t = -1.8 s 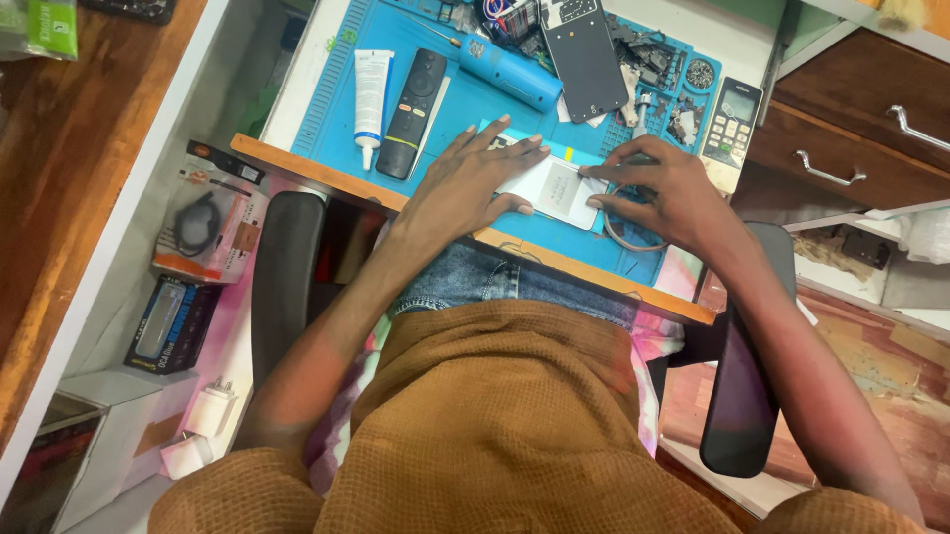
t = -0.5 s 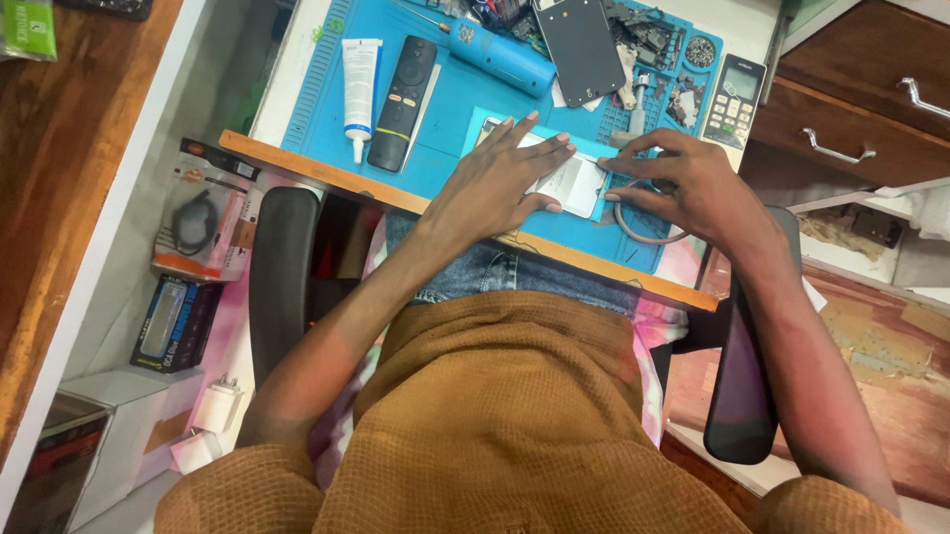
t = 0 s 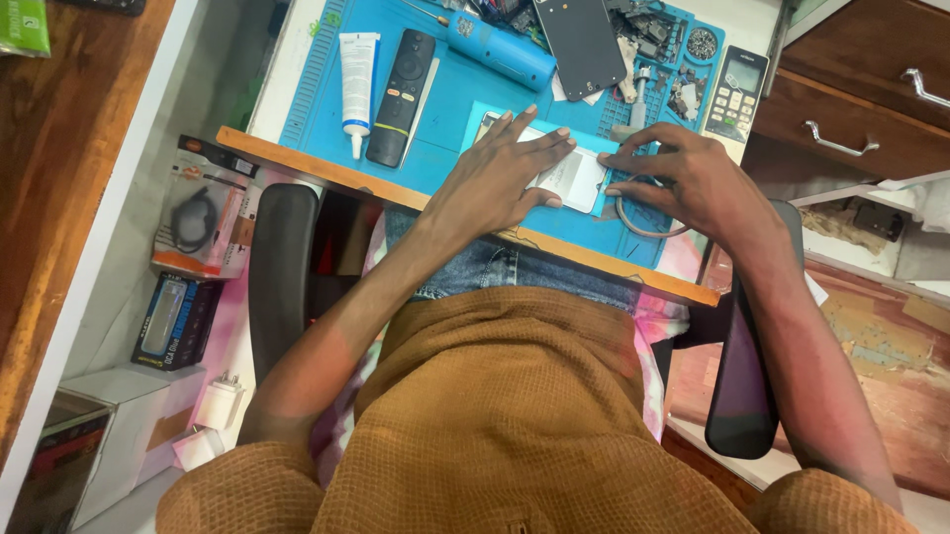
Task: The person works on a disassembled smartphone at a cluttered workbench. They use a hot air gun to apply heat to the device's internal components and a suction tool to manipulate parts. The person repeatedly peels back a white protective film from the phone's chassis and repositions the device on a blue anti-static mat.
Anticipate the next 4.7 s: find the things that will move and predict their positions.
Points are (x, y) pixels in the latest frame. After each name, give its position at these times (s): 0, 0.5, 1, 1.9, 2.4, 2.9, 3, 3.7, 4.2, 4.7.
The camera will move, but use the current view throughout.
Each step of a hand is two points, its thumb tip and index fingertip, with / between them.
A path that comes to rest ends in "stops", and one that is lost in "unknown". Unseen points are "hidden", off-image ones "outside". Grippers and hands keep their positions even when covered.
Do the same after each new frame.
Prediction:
silver-white smartphone screen panel: (546, 165) (546, 165) (546, 165) (546, 165) (552, 174) (556, 174) (556, 170) (557, 165) (544, 148) (541, 137)
thin gray roll of adhesive tape: (652, 205) (652, 203) (653, 203) (648, 204) (650, 202) (651, 202) (650, 198) (659, 178) (680, 161) (670, 152)
left hand: (555, 205)/(568, 146) (556, 204)/(569, 147) (556, 202)/(570, 145) (556, 205)/(586, 143) (603, 161)/(594, 148) (617, 158)/(605, 147) (614, 150)/(607, 140) (617, 140)/(609, 129) (600, 104)/(596, 97) (591, 88)/(588, 81)
right hand: (618, 195)/(605, 165) (619, 197)/(603, 166) (621, 197)/(604, 167) (604, 172)/(615, 154) (617, 177)/(628, 163) (618, 171)/(625, 158) (631, 163)/(627, 149) (639, 145)/(643, 132) (663, 133)/(672, 133) (669, 114)/(666, 97)

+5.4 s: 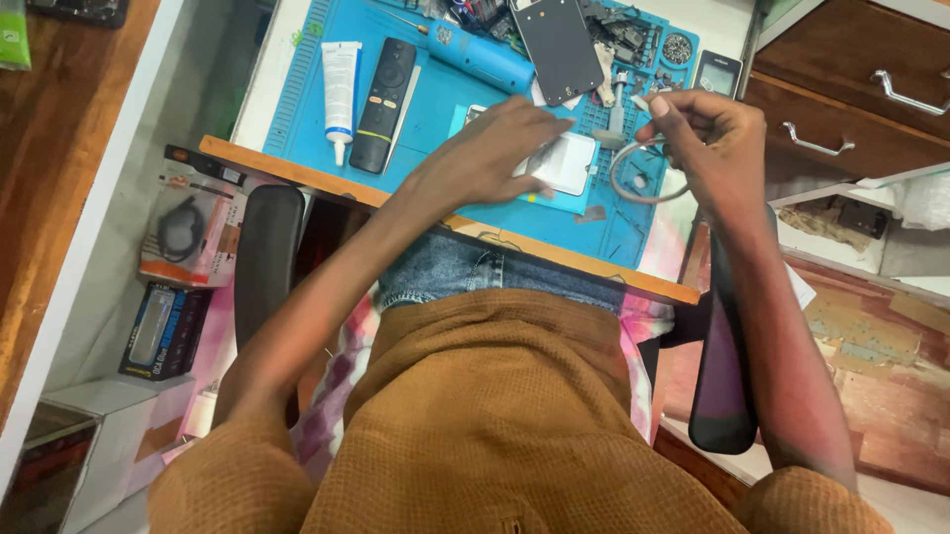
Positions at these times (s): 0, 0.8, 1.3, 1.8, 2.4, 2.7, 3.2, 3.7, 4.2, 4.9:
silver-white smartphone screen panel: (534, 153) (512, 153) stops
thin gray roll of adhesive tape: (650, 169) (580, 206) (564, 196) (544, 179) (551, 182) stops
left hand: (547, 193)/(569, 122) (533, 189)/(527, 180) (491, 176)/(480, 171) (435, 114)/(425, 108) (455, 134)/(449, 117) (454, 136)/(450, 117) (443, 129)/(447, 115) (438, 132)/(453, 118) (443, 125)/(458, 116) (446, 143)/(476, 135)
right hand: (657, 104)/(646, 106) (549, 196)/(539, 181) (525, 179)/(523, 155) (511, 144)/(515, 132) stops

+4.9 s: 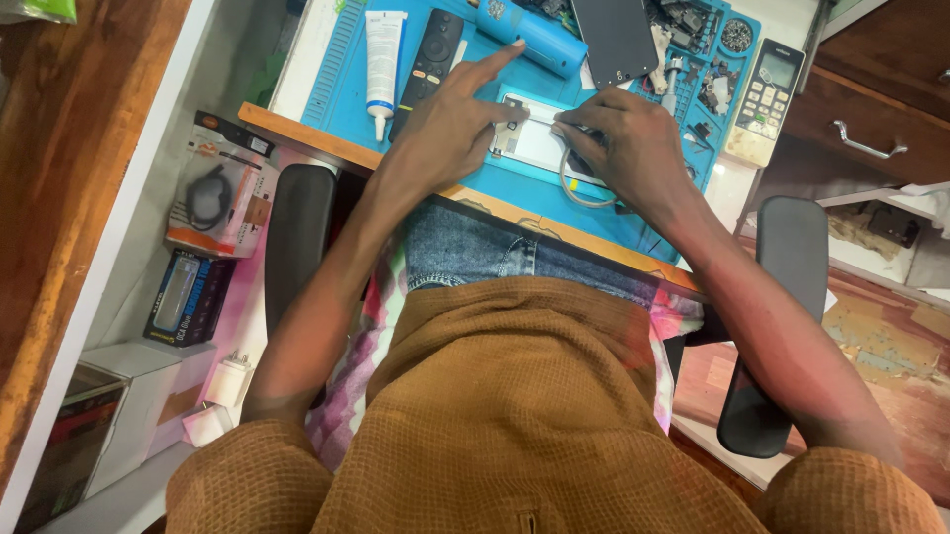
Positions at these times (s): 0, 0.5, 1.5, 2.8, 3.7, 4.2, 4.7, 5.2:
thin gray roll of adhesive tape: (595, 172) (620, 173) (672, 189) (675, 187) (675, 188) (680, 190) stops
left hand: (490, 125)/(521, 119) (502, 129)/(521, 118) (507, 119)/(521, 118) (517, 138)/(532, 116) (507, 128)/(532, 118) (524, 155)/(579, 130) (548, 145)/(574, 123) (628, 146)/(592, 170)
right hand: (562, 131)/(565, 118) (589, 142)/(584, 109) (644, 175)/(618, 149) (637, 180)/(619, 148) (644, 174)/(622, 149) (645, 177)/(621, 148) (652, 180)/(634, 154) (657, 158)/(661, 139)

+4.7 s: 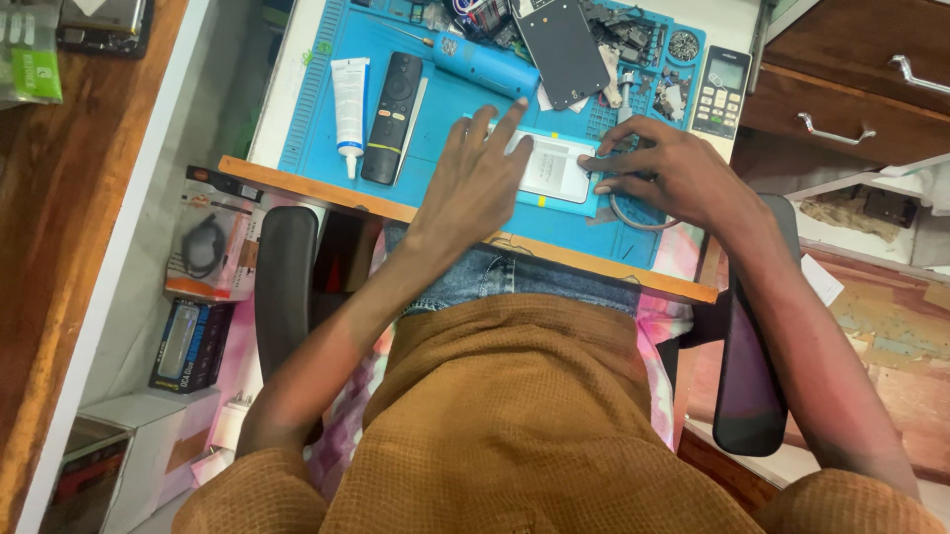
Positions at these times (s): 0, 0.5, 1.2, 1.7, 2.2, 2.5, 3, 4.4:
thin gray roll of adhesive tape: (644, 197) (643, 198) (639, 207) (638, 204) (646, 178) (624, 193) (567, 180) (533, 197)
left hand: (505, 168)/(527, 144) (583, 160)/(553, 186) (587, 162)/(561, 183) (588, 158)/(565, 180) (590, 157)/(567, 180) (572, 135)/(576, 152) (508, 142)/(502, 153) (454, 146)/(452, 137)
right hand: (609, 190)/(589, 167) (610, 169)/(612, 151) (604, 172)/(618, 158) (606, 173)/(618, 163) (622, 154)/(636, 147) (603, 178)/(602, 162) (545, 165)/(547, 147) (506, 163)/(508, 149)

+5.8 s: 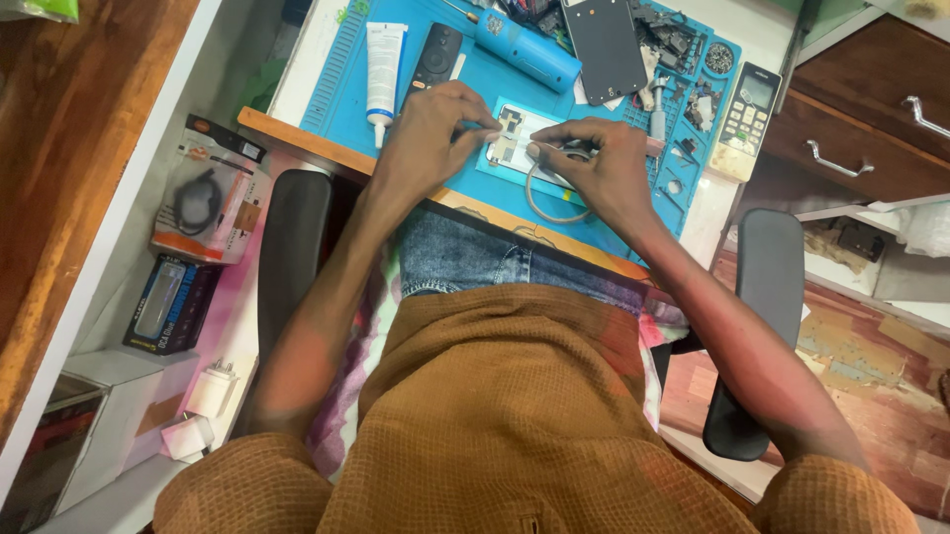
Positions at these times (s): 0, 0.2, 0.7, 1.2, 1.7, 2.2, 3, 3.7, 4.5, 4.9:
thin gray roll of adhesive tape: (561, 188) (560, 186) (579, 190) (628, 198) (615, 186) (593, 149) (593, 185) (589, 195) (597, 200) (599, 201)
right hand: (537, 151)/(539, 136) (537, 150)/(538, 136) (552, 159)/(554, 130) (598, 167)/(586, 141) (580, 152)/(581, 135) (566, 117)/(567, 97) (593, 132)/(581, 122) (587, 149)/(576, 141) (591, 155)/(584, 145) (595, 155)/(588, 144)

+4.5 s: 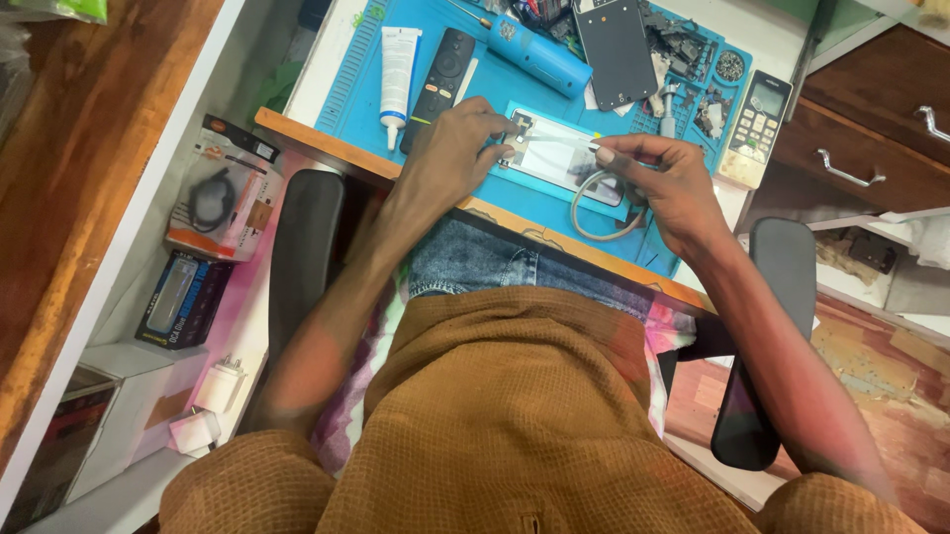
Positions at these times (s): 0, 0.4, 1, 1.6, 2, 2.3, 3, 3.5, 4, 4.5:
thin gray roll of adhesive tape: (609, 205) (610, 205) (638, 211) (647, 216) (648, 215) (648, 215) (648, 215) (653, 216) (650, 217) (652, 226)
left hand: (509, 150)/(512, 130) (506, 150)/(514, 131) (493, 145)/(521, 142) (489, 142)/(518, 141) (487, 140)/(517, 141) (489, 143)/(517, 139) (501, 141)/(519, 144) (537, 170)/(542, 145) (547, 177)/(555, 151) (535, 172)/(540, 150)
right hand: (604, 159)/(597, 150) (608, 160)/(600, 148) (614, 168)/(609, 156) (620, 188)/(606, 166) (621, 190)/(606, 169) (620, 189)/(604, 167) (617, 194)/(601, 169) (621, 194)/(608, 170) (619, 192)/(605, 168) (589, 207)/(577, 153)

